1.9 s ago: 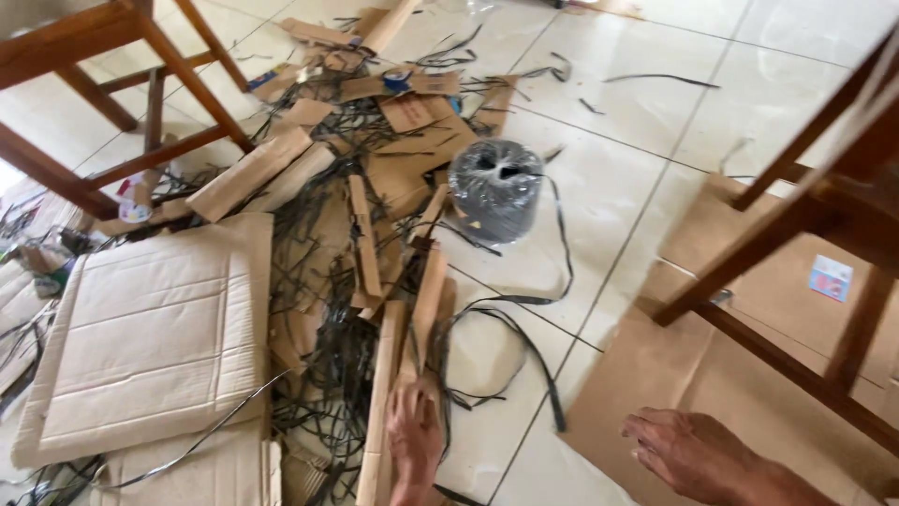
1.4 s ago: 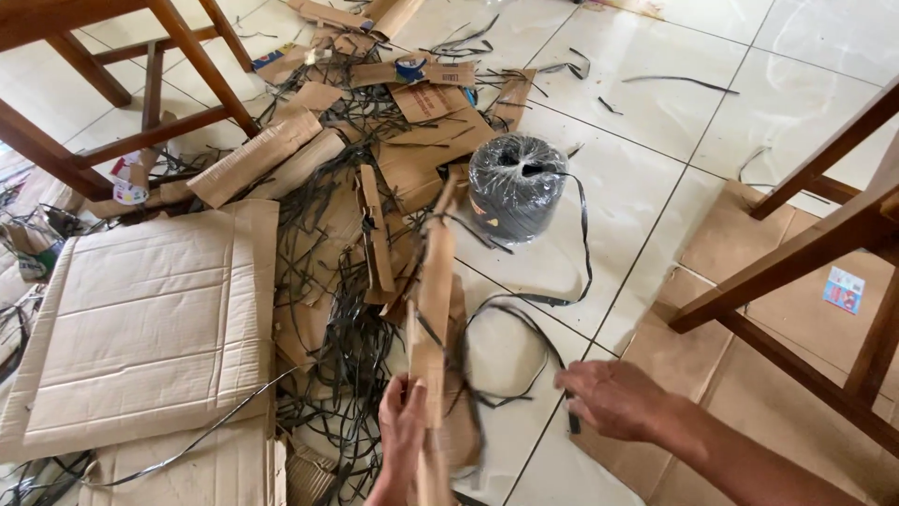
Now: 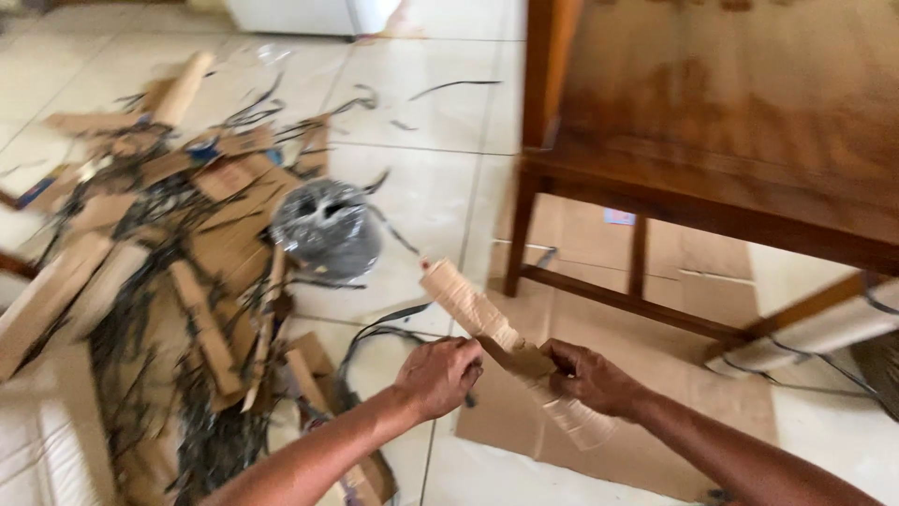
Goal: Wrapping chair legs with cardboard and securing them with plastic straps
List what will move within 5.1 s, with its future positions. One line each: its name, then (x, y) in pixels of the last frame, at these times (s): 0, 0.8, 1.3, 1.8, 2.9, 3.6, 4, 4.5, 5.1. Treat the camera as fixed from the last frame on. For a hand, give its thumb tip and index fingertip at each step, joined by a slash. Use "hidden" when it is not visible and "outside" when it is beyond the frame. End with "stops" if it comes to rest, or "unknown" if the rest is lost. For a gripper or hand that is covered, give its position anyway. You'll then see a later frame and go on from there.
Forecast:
brown cardboard strip: (517, 354) (620, 306) (617, 306) (628, 283) (626, 279) (625, 285) (629, 281) (621, 289) (624, 292)
left hand: (474, 369)/(471, 367) (558, 303)/(566, 287) (545, 307)/(551, 303) (565, 273)/(570, 265) (573, 281)/(574, 272) (583, 277)/(582, 268) (598, 279)/(612, 257) (578, 283)/(582, 273) (581, 291)/(583, 280)
right hand: (547, 387)/(535, 370) (669, 326)/(653, 301) (665, 329)/(650, 316) (675, 299)/(673, 290) (654, 295)/(655, 273) (644, 310)/(652, 288) (647, 305)/(652, 288) (651, 303)/(653, 293) (656, 301)/(655, 300)

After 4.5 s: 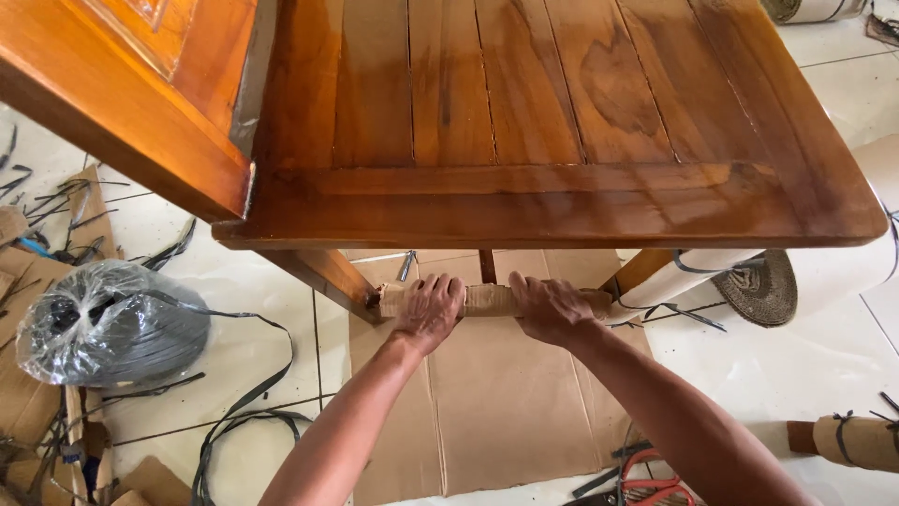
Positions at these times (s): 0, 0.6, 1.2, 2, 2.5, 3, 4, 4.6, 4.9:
brown cardboard strip: (490, 299) (492, 304) (501, 308) (493, 310) (474, 312) (469, 310) (472, 308) (479, 312) (482, 313)
left hand: (451, 299)/(451, 286) (454, 310)/(453, 297) (462, 321)/(459, 306) (518, 318)/(527, 300) (508, 289)/(520, 278) (546, 298)/(547, 296) (554, 327)/(551, 302) (561, 325)/(555, 307) (564, 321)/(563, 308)
right hand: (523, 307)/(524, 293) (528, 305)/(527, 302) (562, 322)/(558, 306) (550, 313)/(555, 305) (569, 307)/(566, 301) (561, 304)/(560, 312) (560, 324)/(565, 312) (581, 319)/(578, 316) (623, 359)/(616, 356)

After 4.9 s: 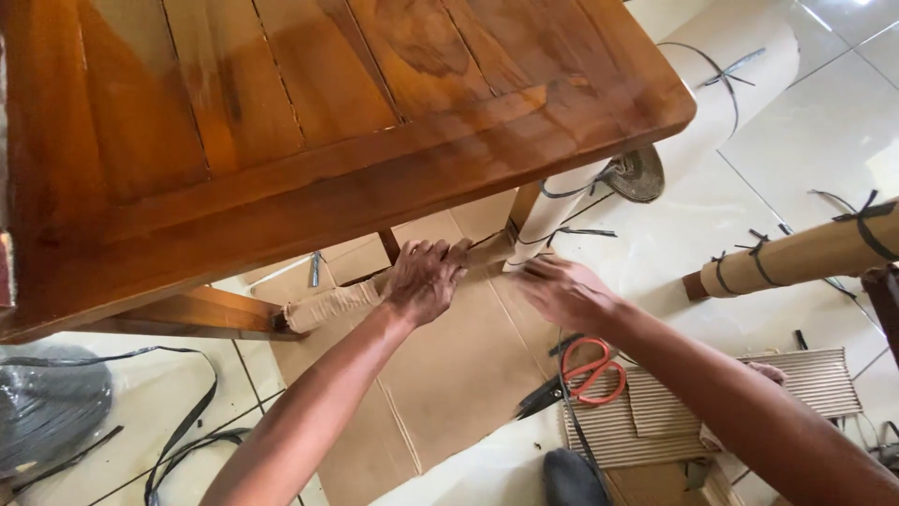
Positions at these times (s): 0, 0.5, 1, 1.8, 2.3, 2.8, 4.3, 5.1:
black plastic strap: (573, 419) (573, 419) (559, 382) (509, 340) (508, 336) (489, 285) (479, 302) (486, 293)
left hand: (466, 269)/(462, 257) (455, 267)/(463, 253) (473, 265)/(472, 248) (484, 250)/(463, 228) (471, 226)/(471, 240) (481, 248)/(479, 259) (483, 311)/(473, 295) (477, 288)/(481, 298)
right hand: (525, 286)/(519, 286) (545, 339)/(542, 315) (520, 311)/(514, 297) (486, 271)/(480, 266) (490, 277)/(483, 268) (485, 287)/(478, 291) (481, 291)/(484, 294) (520, 357)/(529, 360)

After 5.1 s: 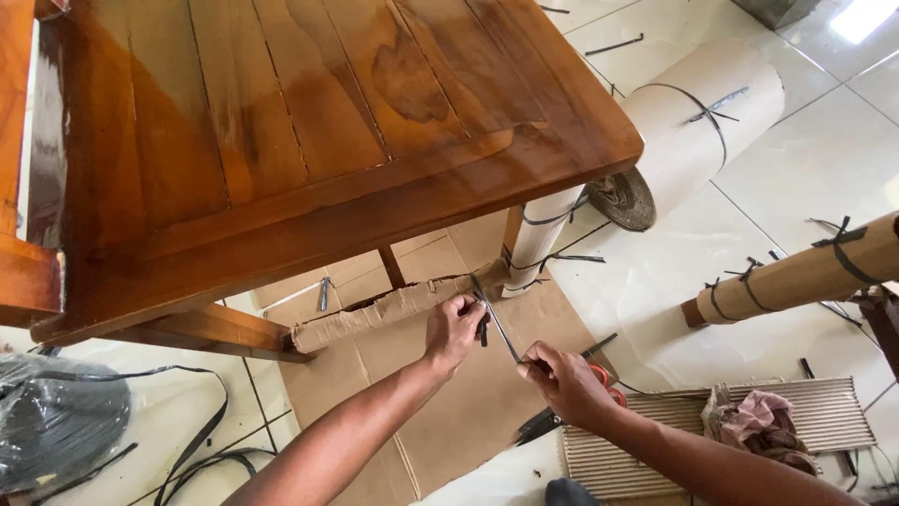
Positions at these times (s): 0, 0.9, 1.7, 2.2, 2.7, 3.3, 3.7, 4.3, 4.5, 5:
black plastic strap: (487, 309) (482, 307) (492, 286) (490, 281) (483, 269) (482, 271) (483, 275) (478, 279) (478, 278) (483, 287)
left hand: (481, 307)/(486, 316) (480, 310)/(485, 315) (489, 275)/(486, 287) (485, 280)/(486, 280) (479, 280)/(483, 278) (478, 285)/(483, 274) (471, 277)/(470, 277) (478, 245)/(469, 259) (488, 241)/(482, 258) (508, 252)/(507, 240)
right hand: (523, 373)/(531, 376) (475, 295)/(476, 297) (487, 292)/(488, 288) (491, 282)/(489, 299) (481, 277)/(487, 280) (486, 275)/(481, 278) (486, 282)/(486, 287) (492, 309)/(484, 300) stops

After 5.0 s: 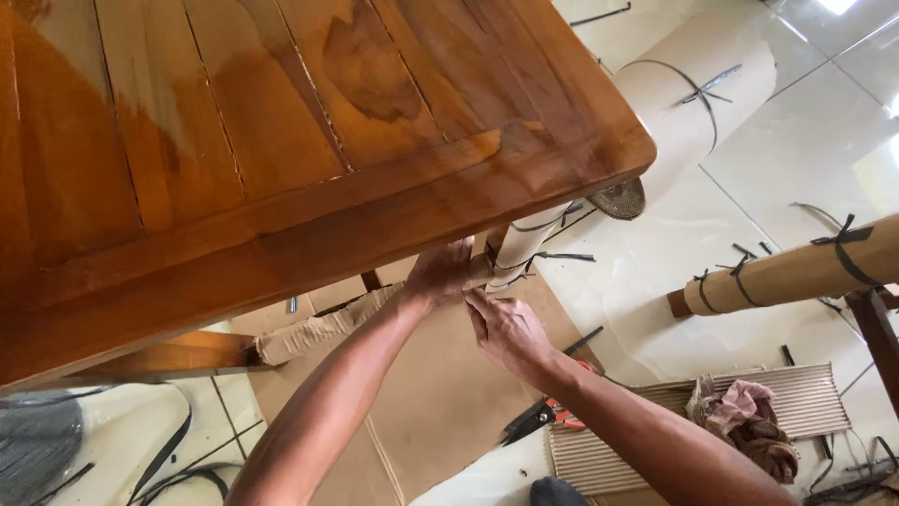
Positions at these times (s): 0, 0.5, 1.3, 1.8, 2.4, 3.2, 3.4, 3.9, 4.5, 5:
black plastic strap: (466, 291) (464, 286) (464, 281) (462, 277) (454, 265) stops
left hand: (494, 255)/(491, 238) (468, 243)/(463, 261) (446, 267)/(447, 263) (452, 274)/(455, 269) (453, 271)/(455, 264) (454, 275)/(454, 272) stops
right hand: (474, 307)/(469, 304) (478, 320)/(469, 310) (485, 309)/(479, 302) (477, 294)/(470, 286) (459, 276)/(456, 271) (466, 280)/(464, 279) (461, 274)/(462, 269) (458, 276)/(454, 269) (458, 285)/(456, 276) (461, 287)/(460, 280)

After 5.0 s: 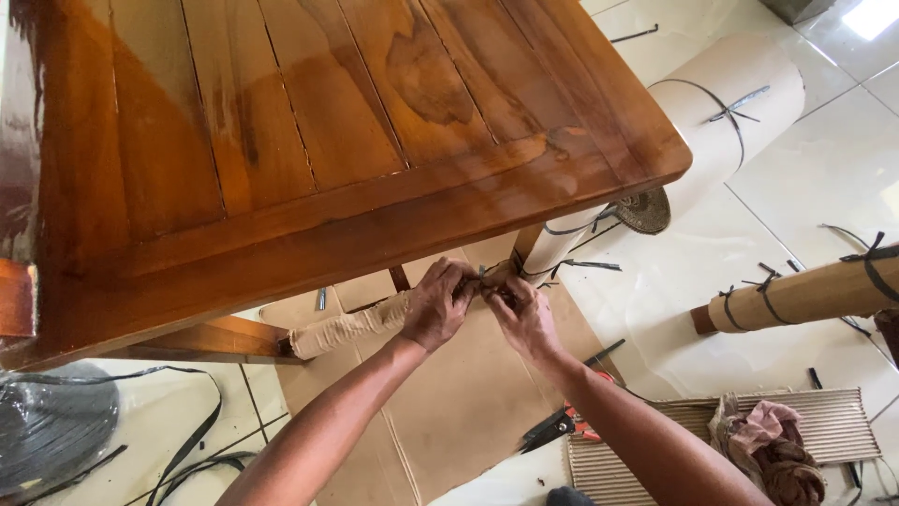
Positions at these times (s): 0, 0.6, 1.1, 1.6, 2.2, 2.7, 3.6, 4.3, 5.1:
black plastic strap: (482, 278) (484, 279) (484, 278) (483, 281) (482, 294) (482, 301) (482, 306) (478, 313) (476, 305)
left hand: (478, 284)/(477, 280) (480, 285)/(480, 284) (481, 288)/(482, 284) (478, 286)/(477, 285) (474, 284)/(470, 287) (477, 287)/(475, 285) (487, 340)/(473, 320) (479, 342)/(478, 344) (471, 338)/(472, 337)
right hand: (486, 296)/(484, 289) (484, 294)/(482, 289) (483, 294)/(484, 291) (481, 298)/(485, 293) (495, 327)/(490, 319) (502, 358)/(491, 345) (576, 414)/(555, 407) (585, 435)/(567, 418) (576, 419)/(560, 395)

